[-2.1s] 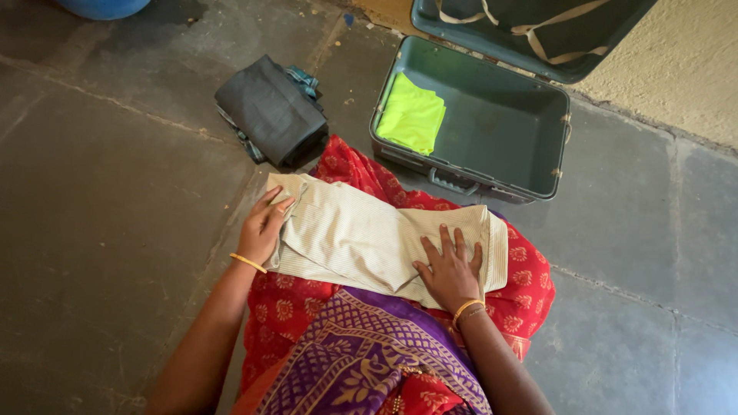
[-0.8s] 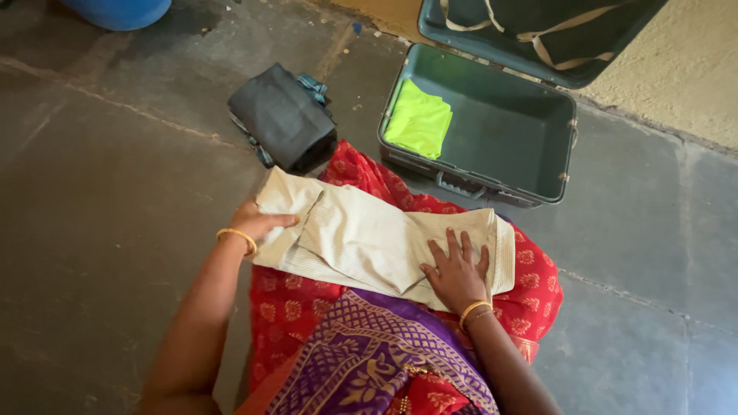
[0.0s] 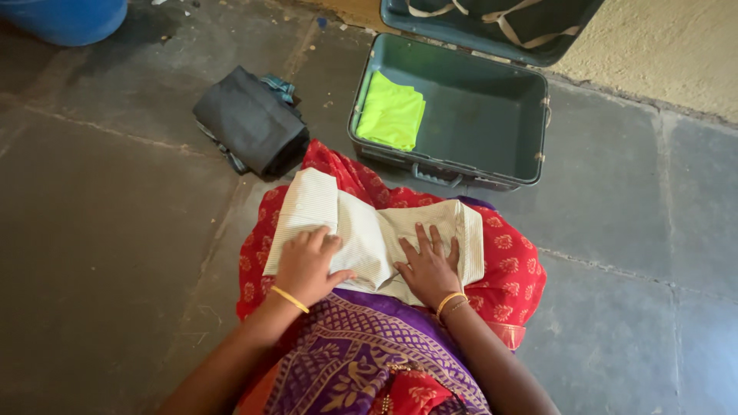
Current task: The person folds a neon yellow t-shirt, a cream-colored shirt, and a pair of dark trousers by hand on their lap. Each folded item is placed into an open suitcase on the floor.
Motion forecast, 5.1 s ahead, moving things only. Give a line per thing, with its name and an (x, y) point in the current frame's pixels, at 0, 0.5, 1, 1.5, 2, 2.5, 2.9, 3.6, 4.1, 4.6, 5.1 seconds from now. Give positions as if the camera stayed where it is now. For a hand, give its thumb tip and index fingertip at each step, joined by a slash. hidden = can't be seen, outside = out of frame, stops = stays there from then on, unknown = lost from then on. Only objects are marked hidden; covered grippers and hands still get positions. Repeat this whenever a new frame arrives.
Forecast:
cream collared shirt: (375, 242) (375, 242) (378, 243) (348, 237) (286, 241) (298, 244) (295, 244) (268, 232) (267, 215) (261, 238) (265, 226)
left hand: (351, 270)/(336, 235) (302, 186)/(279, 175) (322, 210)/(300, 181) (277, 222)/(274, 213) (220, 226)/(209, 214) (255, 232)/(251, 213) (244, 232)/(251, 244) (225, 212)/(211, 191) (264, 212)/(261, 190) (262, 255)/(260, 232) (255, 250)/(248, 208)
right hand: (397, 263)/(402, 238) (395, 263)/(401, 239) (396, 265)/(401, 240) (396, 272)/(403, 239) (444, 246)/(456, 220) stops

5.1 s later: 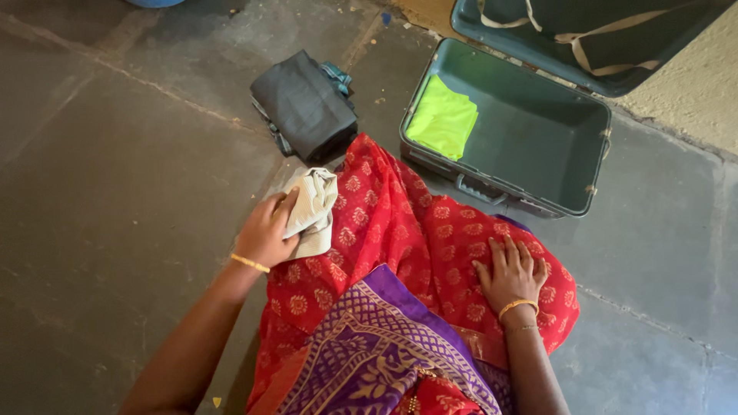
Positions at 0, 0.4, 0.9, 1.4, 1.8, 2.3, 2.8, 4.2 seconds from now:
cream collared shirt: (309, 212) (304, 216) (276, 196) (336, 243) (342, 250) (337, 241) (358, 251) (349, 241)
left hand: (295, 233)/(297, 191) (297, 264)/(296, 201) (250, 190)/(246, 166) (303, 232)/(303, 214) (324, 252)/(320, 244) (308, 221)/(326, 213) (334, 234)/(349, 233) (343, 220)/(345, 212)
right hand: (477, 265)/(495, 240) (476, 265)/(493, 240) (477, 266)/(494, 241) (476, 264)/(493, 239) (451, 252)/(458, 233) (379, 253)/(364, 243) (385, 261)/(369, 238) (388, 274)/(406, 230)

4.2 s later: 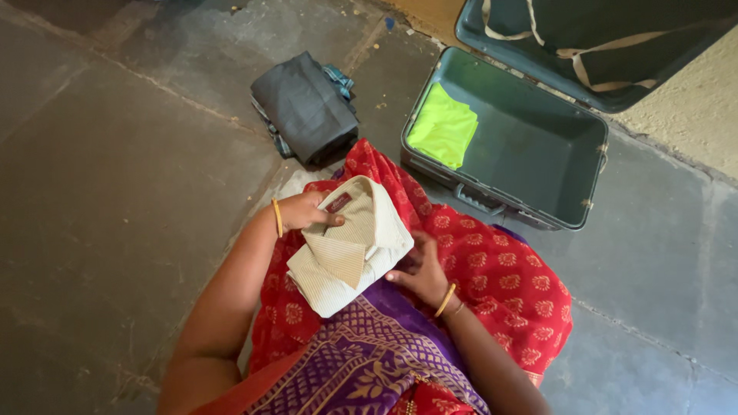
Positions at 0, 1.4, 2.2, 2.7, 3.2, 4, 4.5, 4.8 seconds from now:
cream collared shirt: (349, 244) (343, 256) stops
left hand: (344, 224)/(346, 215) (292, 258)/(296, 261) (279, 253)/(292, 251) (280, 254)/(291, 252) (275, 257)/(283, 254) stops
right hand: (388, 279)/(406, 235) (404, 243)/(395, 235) (406, 246)/(395, 239) (413, 245)/(395, 235) (412, 244)/(403, 239) (411, 249)/(401, 248) stops

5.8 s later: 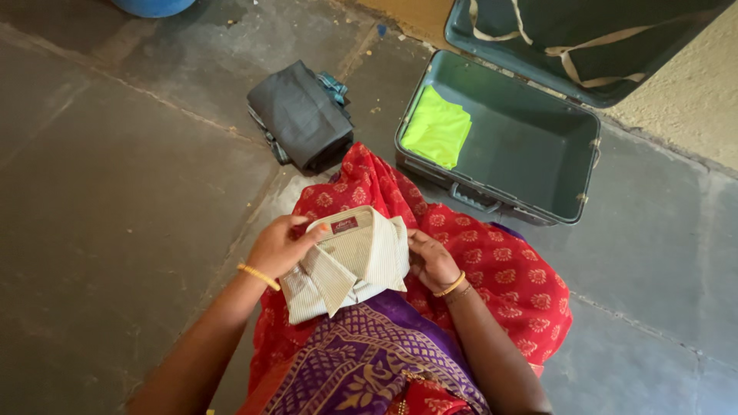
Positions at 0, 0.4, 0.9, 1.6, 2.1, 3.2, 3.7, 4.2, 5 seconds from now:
cream collared shirt: (346, 263) (355, 275) (353, 276) (342, 267) (349, 254) (336, 242) (341, 241) (352, 244) (529, 94)
left hand: (323, 233)/(312, 229) (321, 252)/(313, 251) (316, 242)/(312, 239) (284, 217)/(282, 220) (295, 237)/(293, 237) (361, 303)/(369, 281) (356, 302)/(356, 289) (308, 291)/(299, 280) (337, 273)/(312, 244)
right hand: (410, 240)/(395, 235) (410, 260)/(391, 234) (406, 238)/(404, 242) (399, 243)/(403, 223) (404, 236)/(408, 228) (360, 253)/(362, 245) (353, 290)/(352, 265) (358, 282)/(350, 265) (514, 118)/(523, 118)

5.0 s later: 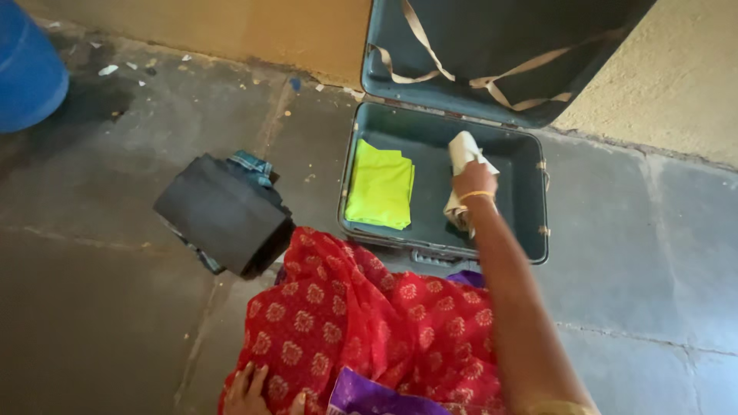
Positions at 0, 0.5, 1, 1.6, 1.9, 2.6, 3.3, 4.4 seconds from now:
cream collared shirt: (467, 175) (430, 182) (439, 197) (445, 276) stops
dark grey trousers: (224, 214) (224, 214) (224, 214) (248, 228) (273, 271) (305, 389) (265, 370) outside
left hand: (297, 396)/(262, 365) (292, 378)/(256, 351) (257, 335)/(231, 317) (251, 237)/(252, 246) (226, 295)/(242, 288) outside (134, 391)/(161, 358) (206, 402)/(191, 387)
right hand: (458, 175)/(467, 173) (455, 184)/(462, 184) (460, 211)/(477, 198) (499, 351)/(504, 338) (471, 348)/(475, 338) (463, 336)/(466, 327) (427, 354)/(431, 341) (466, 396)/(461, 393)

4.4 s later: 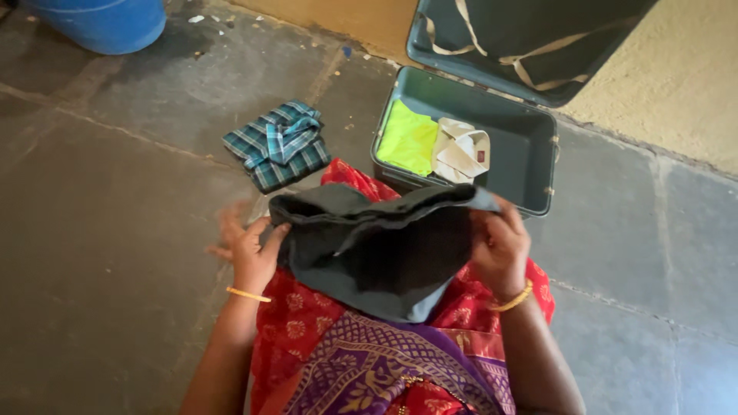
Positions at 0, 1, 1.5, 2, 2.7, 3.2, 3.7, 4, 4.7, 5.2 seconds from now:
dark grey trousers: (378, 248) (437, 268) (474, 263) (505, 289) (500, 273) (404, 259) (459, 226) (423, 253) (430, 238) (396, 284)
left hand: (282, 227)/(272, 215) (418, 269)/(439, 242) (224, 176)/(235, 152) (284, 255)/(306, 245) (199, 198)/(206, 190) (173, 196)/(182, 167) (201, 83)/(185, 61) (213, 166)/(189, 145) (195, 239)/(212, 220) (190, 251)/(197, 234)
right hand: (478, 219)/(475, 212) (556, 275)/(564, 264) (622, 243)/(623, 247) (544, 245)/(545, 248) (715, 261)/(713, 264) (639, 216)/(643, 220) (644, 191)/(647, 190) (599, 235)/(598, 229) (613, 287)/(597, 268) outside/(546, 400)

